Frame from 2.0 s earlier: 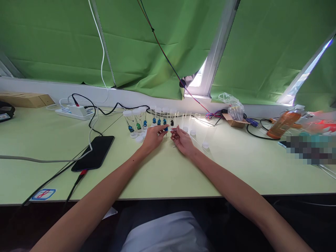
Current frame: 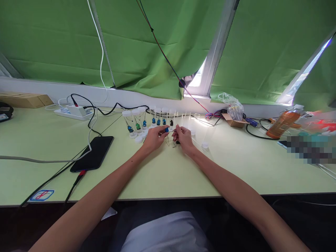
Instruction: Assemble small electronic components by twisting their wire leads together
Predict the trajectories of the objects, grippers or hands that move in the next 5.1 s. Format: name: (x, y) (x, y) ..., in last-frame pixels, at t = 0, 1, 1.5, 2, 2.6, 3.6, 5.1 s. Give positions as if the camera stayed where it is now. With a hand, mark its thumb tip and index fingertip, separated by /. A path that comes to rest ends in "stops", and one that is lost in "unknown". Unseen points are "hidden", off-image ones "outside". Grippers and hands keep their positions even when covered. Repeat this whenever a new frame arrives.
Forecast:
small blue component with wire leads: (166, 130) (168, 130) (168, 130) (164, 129) (163, 129) (161, 125) (160, 124)
left hand: (169, 132)/(171, 127) (170, 133)/(172, 128) (171, 133)/(172, 129) (169, 132)/(168, 128) (168, 131)/(167, 127) (167, 128)/(165, 123) (166, 128)/(163, 125)
right hand: (176, 124)/(175, 132) (176, 123)/(177, 133) (177, 123)/(176, 131) (176, 125)/(176, 133) (169, 136)/(168, 138) (169, 140)/(167, 140) (169, 139)/(167, 141)

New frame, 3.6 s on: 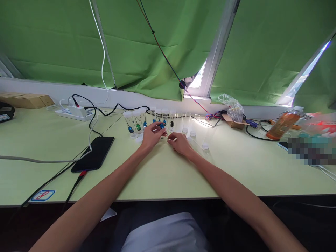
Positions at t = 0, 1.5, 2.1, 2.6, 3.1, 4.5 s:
small blue component with wire leads: (162, 126) (160, 125) (161, 129) (169, 134) (152, 143) (154, 143)
left hand: (168, 129)/(165, 124) (166, 128)/(164, 126) (168, 129)/(164, 128) (174, 135)/(172, 136) (161, 121)/(158, 126) (163, 124)/(159, 133)
right hand: (169, 140)/(168, 140) (169, 140)/(167, 142) (172, 131)/(172, 132) (175, 127)/(174, 128) (169, 136)/(168, 136) (174, 142)/(171, 140)

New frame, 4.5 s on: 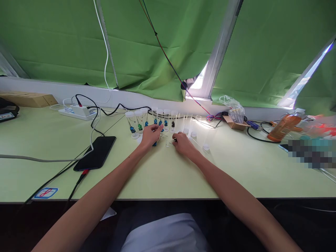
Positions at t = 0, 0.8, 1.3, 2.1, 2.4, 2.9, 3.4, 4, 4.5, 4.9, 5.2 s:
small blue component with wire leads: (155, 143) (163, 133) (166, 135) (169, 134) (169, 133) (168, 132) (168, 132) (168, 133) stops
left hand: (165, 124)/(161, 133) (167, 127)/(163, 135) (169, 130)/(164, 137) (171, 130)/(168, 133) (171, 130)/(168, 133) (169, 128)/(167, 132) stops
right hand: (175, 143)/(172, 141) (173, 141)/(172, 141) (173, 140)/(172, 141) (172, 132)/(174, 134) (172, 132)/(174, 133) (169, 135)/(171, 133) (170, 136)/(169, 133) (168, 137)/(171, 131) stops

